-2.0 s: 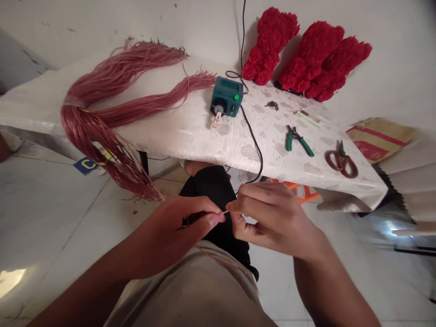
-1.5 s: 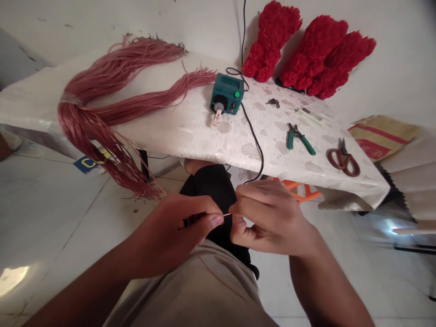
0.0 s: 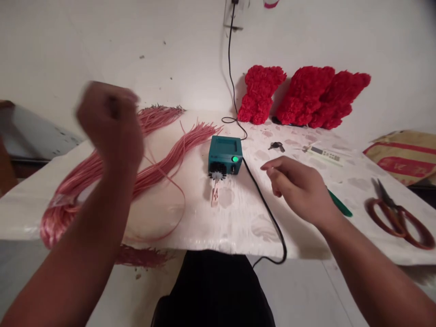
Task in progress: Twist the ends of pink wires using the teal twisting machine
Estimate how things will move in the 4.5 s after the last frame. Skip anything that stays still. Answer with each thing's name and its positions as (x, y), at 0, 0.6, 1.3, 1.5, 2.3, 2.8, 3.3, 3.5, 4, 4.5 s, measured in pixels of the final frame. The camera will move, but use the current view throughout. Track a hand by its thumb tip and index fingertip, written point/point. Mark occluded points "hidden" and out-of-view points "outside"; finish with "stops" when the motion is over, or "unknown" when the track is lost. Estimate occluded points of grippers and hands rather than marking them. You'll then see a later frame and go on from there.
single pink wire: (170, 181) (183, 194) (186, 196) (187, 192) (190, 188) (190, 190) (189, 190) (189, 196) (167, 275) (182, 303)
left hand: (119, 95)/(147, 117) (202, 167)/(201, 174) (206, 169)/(204, 177) (205, 167)/(205, 174) (206, 166)/(206, 174) (206, 166)/(205, 175) (207, 165)/(207, 174) (207, 160)/(204, 170) (170, 200)/(171, 218) (170, 300)/(181, 313)
right hand: (269, 168)/(264, 173) (234, 158)/(233, 153) (236, 158)/(234, 154) (236, 158)/(234, 154) (236, 157)/(234, 154) (236, 157)/(234, 153) (235, 158)/(234, 153) (239, 156)/(234, 151) (243, 187)/(233, 192) (186, 319)/(172, 312)

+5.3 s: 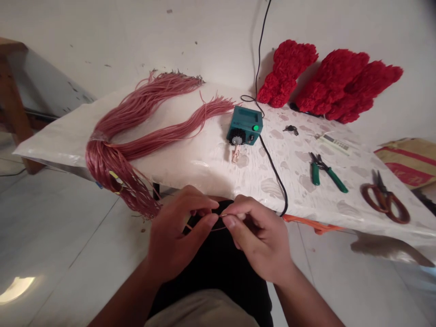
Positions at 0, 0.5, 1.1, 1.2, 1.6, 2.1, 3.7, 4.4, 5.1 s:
single pink wire: (220, 216) (224, 219) (223, 228) (221, 228) (224, 229) (226, 234) (205, 179) (178, 176) (189, 176)
left hand: (216, 216)/(222, 209) (220, 219)/(225, 216) (221, 224)/(227, 223) (222, 228)/(229, 232) (224, 228)/(222, 245) (224, 235)/(220, 252) (201, 140)/(205, 140) (223, 160)/(224, 164) (228, 167)/(231, 171)
right hand: (225, 217)/(225, 222) (226, 216)/(228, 224) (227, 229)/(225, 235) (226, 230)/(223, 234) (229, 227)/(227, 232) (229, 239)/(223, 223) (246, 147)/(241, 148) (240, 148)/(236, 147) (240, 146)/(236, 149)

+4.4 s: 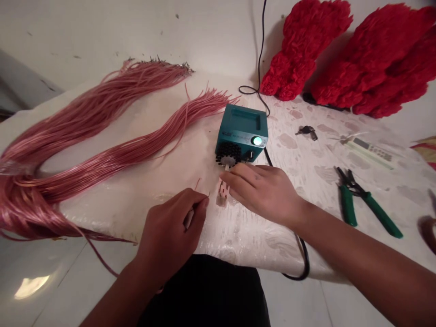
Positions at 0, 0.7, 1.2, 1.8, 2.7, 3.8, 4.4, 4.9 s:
single pink wire: (104, 262) (127, 260) (127, 259) (130, 262) (127, 267) (171, 321) (164, 316) outside
left hand: (202, 201)/(205, 207) (211, 215)/(215, 222) (214, 211)/(215, 220) (215, 211)/(213, 223) (207, 231)/(213, 242) (122, 259)/(134, 280) (85, 225)/(93, 216) outside
right hand: (230, 179)/(224, 176) (230, 177)/(226, 178) (230, 177)/(225, 175) (261, 146)/(259, 131) (259, 142)/(256, 129) (213, 270)/(208, 288) (207, 282)/(193, 306) (184, 307)/outside

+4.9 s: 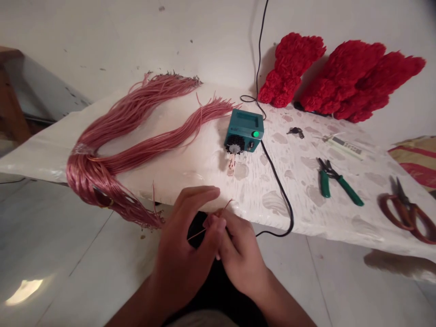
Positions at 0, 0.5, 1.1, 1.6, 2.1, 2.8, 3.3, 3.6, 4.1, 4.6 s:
single pink wire: (196, 234) (231, 217) (227, 231) (228, 228) (215, 179) (194, 166) (197, 163) (198, 163) stops
left hand: (214, 224)/(222, 205) (219, 217)/(228, 220) (221, 231)/(225, 238) (221, 226)/(221, 243) (206, 181)/(209, 190) (218, 136)/(215, 144) (221, 141)/(219, 149) stops
right hand: (215, 218)/(212, 238) (241, 222)/(235, 219) (231, 229)/(233, 237) (232, 226)/(235, 235) (264, 135)/(261, 136) (255, 132)/(253, 129) stops

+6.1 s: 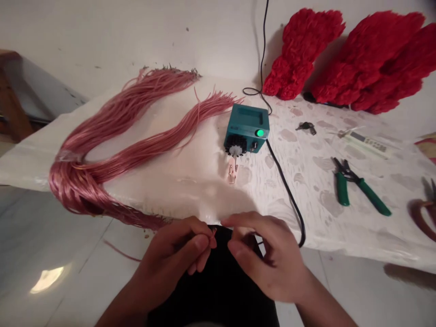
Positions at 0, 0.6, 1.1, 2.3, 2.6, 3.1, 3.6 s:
single pink wire: (213, 233) (212, 253) (215, 248) (213, 260) (213, 273) (215, 268) (216, 262)
left hand: (206, 233)/(209, 248) (207, 247)/(210, 266) (212, 247)/(215, 253) (214, 260)/(214, 263) (215, 273)/(207, 286) (212, 271)/(209, 287) (212, 262)/(207, 279)
right hand: (230, 242)/(221, 227) (215, 257)/(212, 256) (219, 246)/(216, 253) (215, 262)/(213, 265) (216, 269)/(213, 276) (220, 269)/(219, 273) (216, 260)/(231, 275)

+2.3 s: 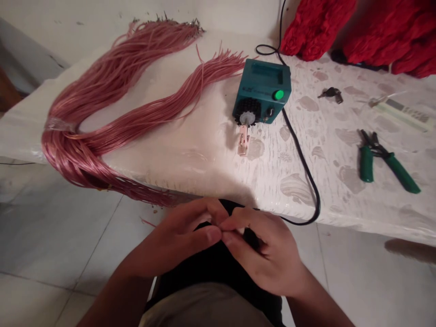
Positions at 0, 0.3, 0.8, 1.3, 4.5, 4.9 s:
single pink wire: (222, 231) (222, 243) (224, 238) (225, 233) hidden hidden
left hand: (224, 231)/(224, 234) (225, 243)/(216, 254) (221, 242)/(218, 256) (220, 233)/(215, 248) unknown
right hand: (224, 233)/(222, 236) (225, 240)/(223, 246) (229, 240)/(229, 243) (225, 231)/(241, 246) unknown

